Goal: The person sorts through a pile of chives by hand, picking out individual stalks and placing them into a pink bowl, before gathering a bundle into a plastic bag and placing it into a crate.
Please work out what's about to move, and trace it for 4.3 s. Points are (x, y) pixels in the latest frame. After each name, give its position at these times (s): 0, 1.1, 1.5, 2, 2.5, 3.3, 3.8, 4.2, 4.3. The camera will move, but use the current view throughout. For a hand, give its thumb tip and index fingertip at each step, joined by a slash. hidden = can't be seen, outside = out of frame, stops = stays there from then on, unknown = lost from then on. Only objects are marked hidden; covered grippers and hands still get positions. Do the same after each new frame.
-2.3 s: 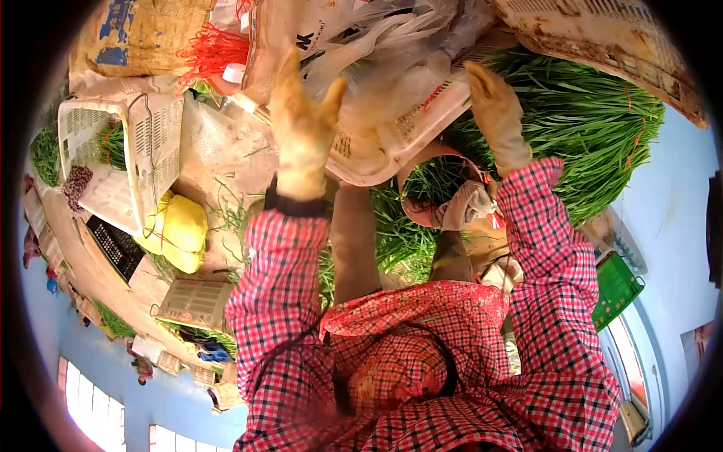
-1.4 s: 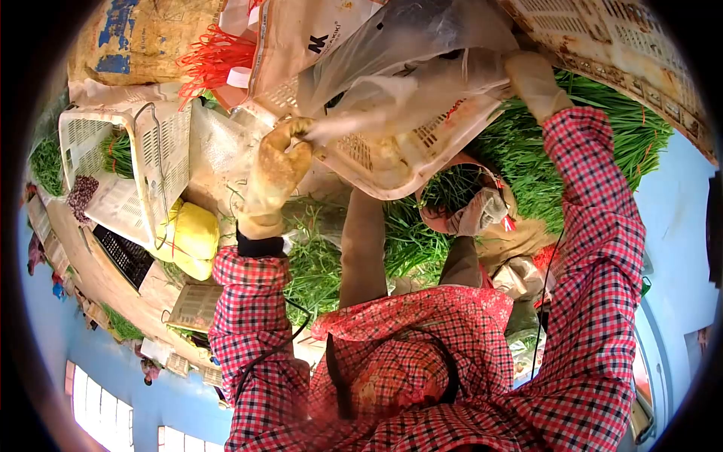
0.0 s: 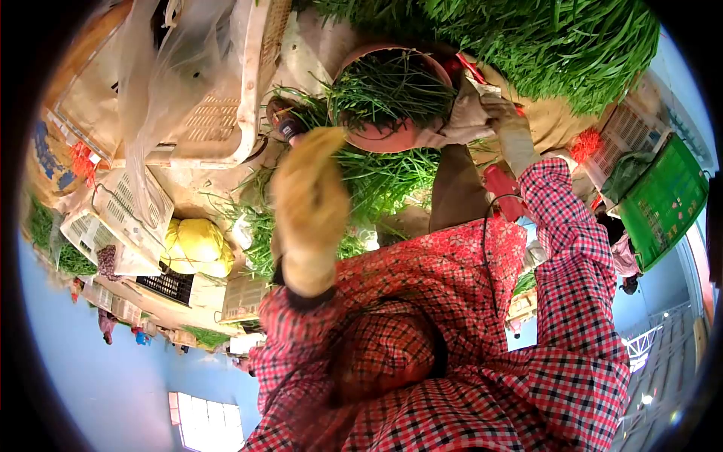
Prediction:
bunch of budding chive stalks: (390, 90) (367, 87) (367, 96) (371, 92) (364, 92) (361, 75) (365, 75) (379, 87) (385, 83)
beige cloth rag: (465, 116) (457, 78) stops
left hand: (332, 162)/(333, 138) (360, 110)/(339, 106) (335, 118)/(338, 105) (335, 111)/(337, 96) (339, 109)/(343, 93) (333, 90)/(335, 78) (379, 95)/(368, 85) (402, 121)/(394, 107) (389, 132)/(392, 113)
right hand: (490, 130)/(482, 113) (392, 75)/(403, 58) (387, 71)/(399, 60) (407, 70)/(396, 54) (400, 64)/(393, 47) (396, 44)/(396, 25) (413, 50)/(417, 29) (425, 77)/(432, 55) (423, 85)/(430, 63)

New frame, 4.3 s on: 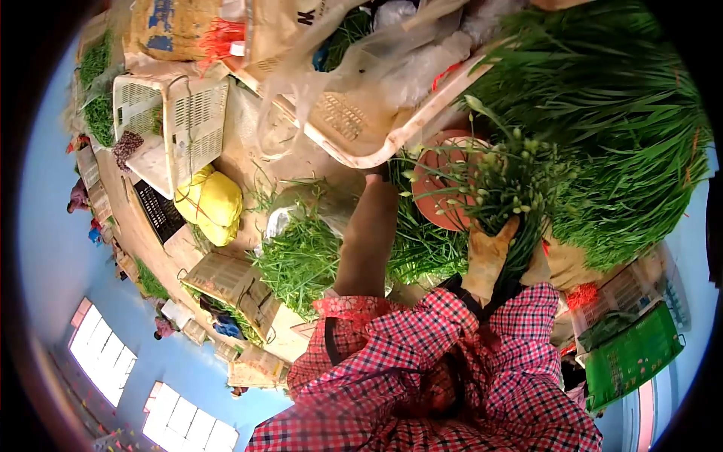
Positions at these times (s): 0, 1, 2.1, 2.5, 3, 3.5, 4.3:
bunch of budding chive stalks: (514, 190) (439, 11) (433, 41) (448, 43) (432, 71) (442, 47) (432, 77)
clear plastic bag: (345, 56) (345, 56) (345, 56) (345, 56) (357, 27) (360, 44) (375, 25)
left hand: (485, 228)/(496, 214) (444, 15)/outside (423, 55)/(395, 53) (434, 66)/(421, 62) (360, 38)/(360, 46) (407, 60)/(401, 63) (390, 46)/(381, 53)
right hand: (538, 208)/(550, 193) (414, 46)/(429, 30) (437, 61)/(448, 48) (450, 70)/(451, 65) (456, 85)/(454, 68) stops

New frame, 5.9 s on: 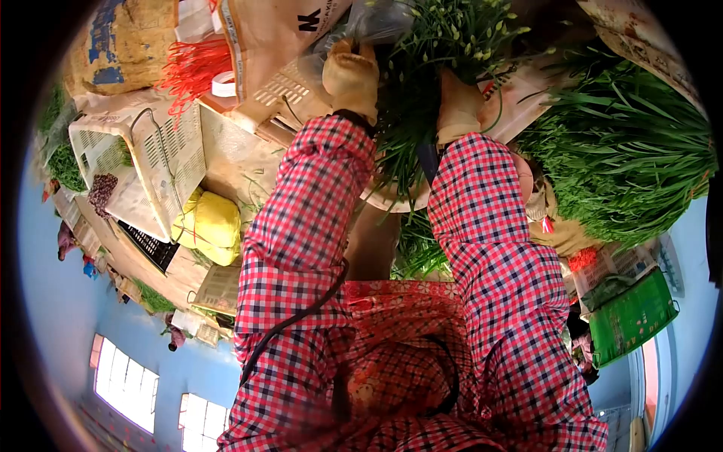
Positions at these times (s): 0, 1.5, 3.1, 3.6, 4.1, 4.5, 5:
bunch of budding chive stalks: (427, 73) (404, 59) (360, 56) (371, 89) (345, 77) stops
clear plastic bag: (367, 28) (339, 66) (342, 126) (350, 131) (391, 96) (362, 132) (342, 153)
left hand: (332, 48)/(333, 42) (306, 23)/(318, 34) (378, 175)/(371, 174) (372, 323)/(384, 310) (351, 312)/(359, 306) (360, 309)/(364, 304) (347, 303)/(351, 295)
right hand: (448, 82)/(451, 73) (432, 3)/outside (377, 3)/outside (370, 15)/(380, 11) outside (536, 13)/outside (389, 28)/(409, 24)

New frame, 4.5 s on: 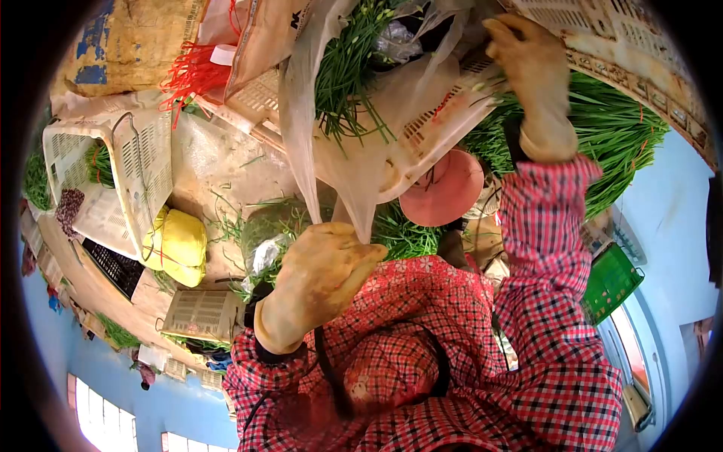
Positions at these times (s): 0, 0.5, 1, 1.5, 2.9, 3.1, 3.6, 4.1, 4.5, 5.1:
pink plastic bucket: (442, 189) (442, 189) (442, 189) (430, 180) (411, 212) (400, 244) (409, 211) (397, 162) (362, 148) (362, 148)
clear plastic bag: (361, 124) (342, 142) (323, 128) (307, 116) (293, 98) (293, 98) (293, 98) (293, 98) (291, 89) (312, 37)
right hand: (488, 38)/(486, 22) (375, 47)/(390, 45) unknown

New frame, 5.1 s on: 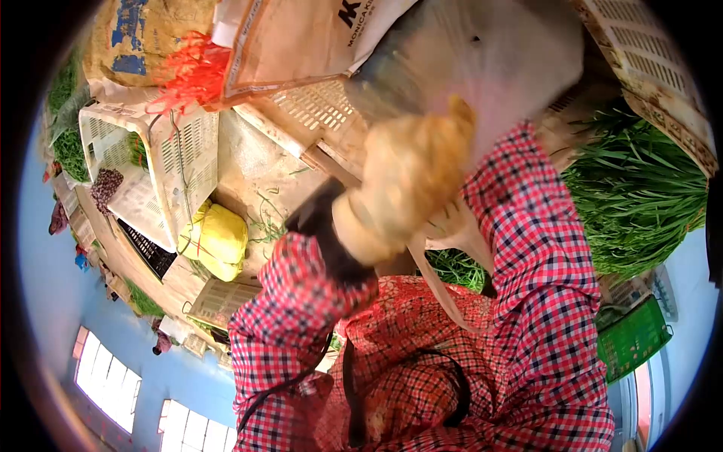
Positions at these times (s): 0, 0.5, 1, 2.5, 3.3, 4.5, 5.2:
clear plastic bag: (469, 79) (445, 127) (452, 92) (437, 83) (461, 94) (458, 82) (432, 100)
left hand: (433, 127)/(439, 110) (389, 103)/(394, 77) (440, 121)/(442, 106) (469, 289)/(479, 247) (517, 230)/(531, 208) (500, 188)/(490, 152) (477, 173)/(473, 161)
right hand: (414, 40)/(424, 25) (460, 77)/(460, 58) (437, 90)/(429, 78) (411, 155)/(406, 151) (557, 55)/(560, 47) (560, 41)/(566, 41) (560, 120)/(572, 125)

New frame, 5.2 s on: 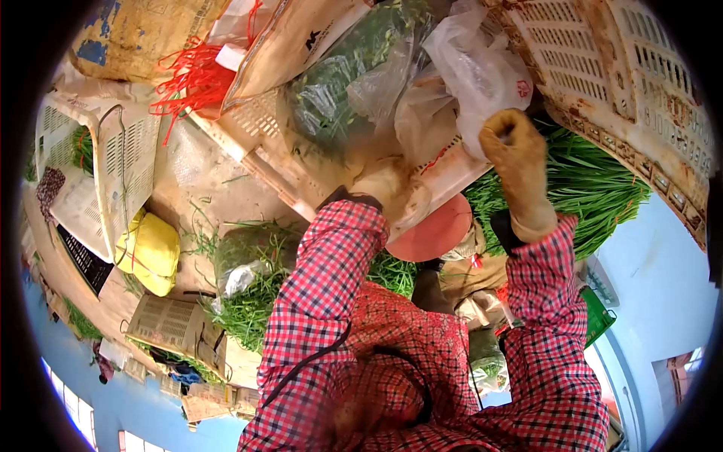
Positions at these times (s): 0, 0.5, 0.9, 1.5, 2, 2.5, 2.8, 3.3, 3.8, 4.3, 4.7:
clear plastic bag: (367, 113) (377, 133) (369, 81) (369, 81) (369, 81) (412, 130) (403, 157) (430, 167) (439, 152) (403, 142) (341, 170)
white plastic bag with red print: (480, 73) (385, 38) (442, 73) (443, 119) (448, 122) (314, 127) (369, 123) (378, 97) (324, 141) (179, 224) (208, 259)
left hand: (405, 178)/(402, 168) (407, 224)/(405, 211) (398, 67)/(394, 28) (372, 194)/(362, 156) (364, 193)/(355, 149) (264, 205)/(255, 184) (315, 176)/(315, 154) (400, 153)/(389, 135) (281, 216)/(279, 190) (177, 335)/(173, 322) (202, 371)/(198, 356)
right hand: (480, 125)/(491, 130) (351, 186)/(344, 160) (408, 85)/(417, 64) (388, 178)/(391, 174) (358, 174)/(350, 160) (473, 108)/(479, 98) (453, 105)/(455, 101) (459, 151)/(456, 148) (470, 162)/(494, 147) (421, 184)/(415, 175) (375, 67)/(378, 59)

